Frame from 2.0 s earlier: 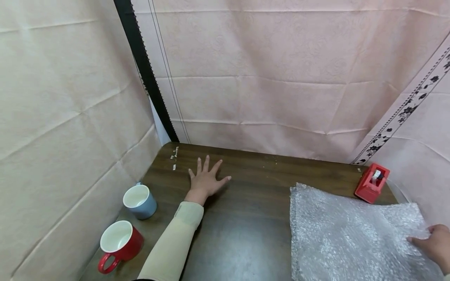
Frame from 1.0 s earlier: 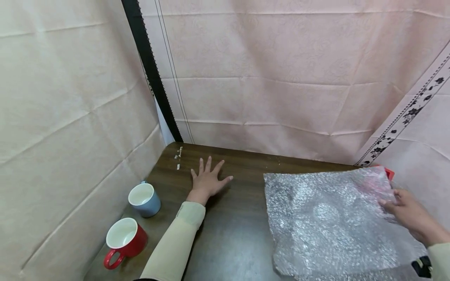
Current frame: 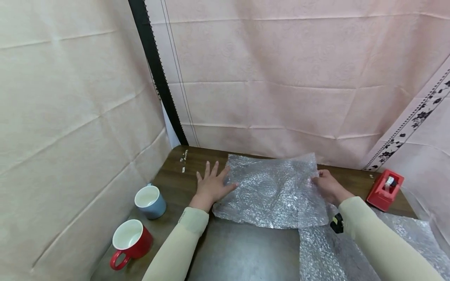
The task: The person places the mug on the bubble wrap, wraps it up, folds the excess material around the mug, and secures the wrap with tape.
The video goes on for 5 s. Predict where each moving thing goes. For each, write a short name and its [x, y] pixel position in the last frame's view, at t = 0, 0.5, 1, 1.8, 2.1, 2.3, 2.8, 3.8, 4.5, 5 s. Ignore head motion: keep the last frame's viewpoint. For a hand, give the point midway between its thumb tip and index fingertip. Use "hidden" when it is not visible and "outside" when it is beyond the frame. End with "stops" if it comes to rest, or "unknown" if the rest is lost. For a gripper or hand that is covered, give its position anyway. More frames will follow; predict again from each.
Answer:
bubble wrap sheet: [273, 192] [262, 186] [260, 185] [256, 183] [261, 187] stops
blue mug: [150, 202] [150, 202] [150, 202] [150, 202] [150, 202] [150, 202] [150, 202] [163, 203] [220, 178] [254, 170]
left hand: [233, 174] [246, 194] [247, 197] [245, 196] [242, 192] [220, 178] [160, 179] [156, 197] [215, 170] [254, 164]
right hand: [312, 178] [300, 175] unknown

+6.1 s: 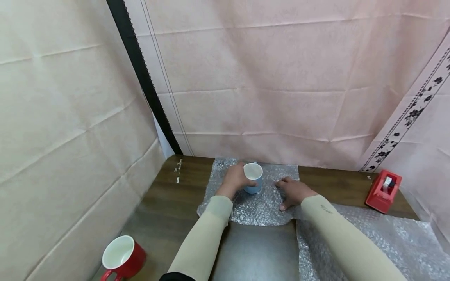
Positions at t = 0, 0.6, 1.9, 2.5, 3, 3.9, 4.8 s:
bubble wrap sheet: [256, 197] [255, 197] [250, 200] [247, 199] [245, 199] [243, 198] [261, 195]
left hand: [251, 175] [251, 177] [250, 176] [249, 176] [248, 177] [200, 214] [238, 170]
right hand: [276, 196] [289, 175] [256, 171] [253, 173] stops

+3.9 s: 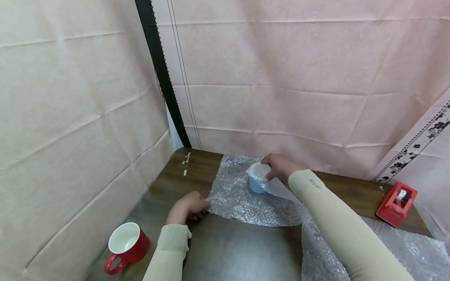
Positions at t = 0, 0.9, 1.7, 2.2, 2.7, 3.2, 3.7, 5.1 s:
bubble wrap sheet: [253, 196] [270, 194] [267, 194] [268, 195] [268, 194] [267, 191] [267, 191] [263, 191]
left hand: [205, 208] [248, 168] [235, 167] [241, 165] [252, 164] [253, 177] [254, 180] [238, 168]
right hand: [260, 171] [261, 171] [258, 174] [255, 178] [258, 174] [260, 169] [266, 163] [257, 174]

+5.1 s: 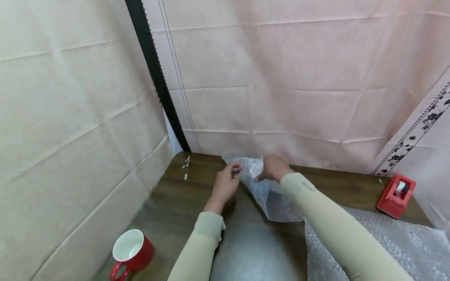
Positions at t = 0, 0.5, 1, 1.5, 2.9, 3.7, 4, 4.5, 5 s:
bubble wrap sheet: [264, 190] [256, 182] [256, 182] [267, 185] [267, 185] [268, 184] [271, 180] [271, 179] [263, 182]
left hand: [238, 169] [225, 175] [223, 175] [250, 173] [247, 167] [258, 177] [258, 179] [259, 179] [255, 171]

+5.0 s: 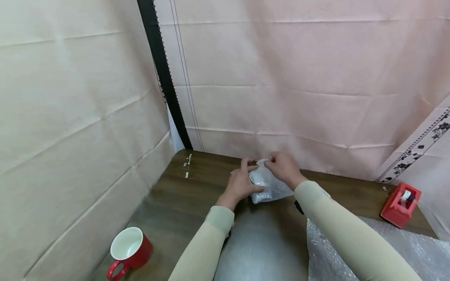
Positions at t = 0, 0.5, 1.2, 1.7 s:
right hand: [267, 164] [258, 180] [262, 174] [260, 176]

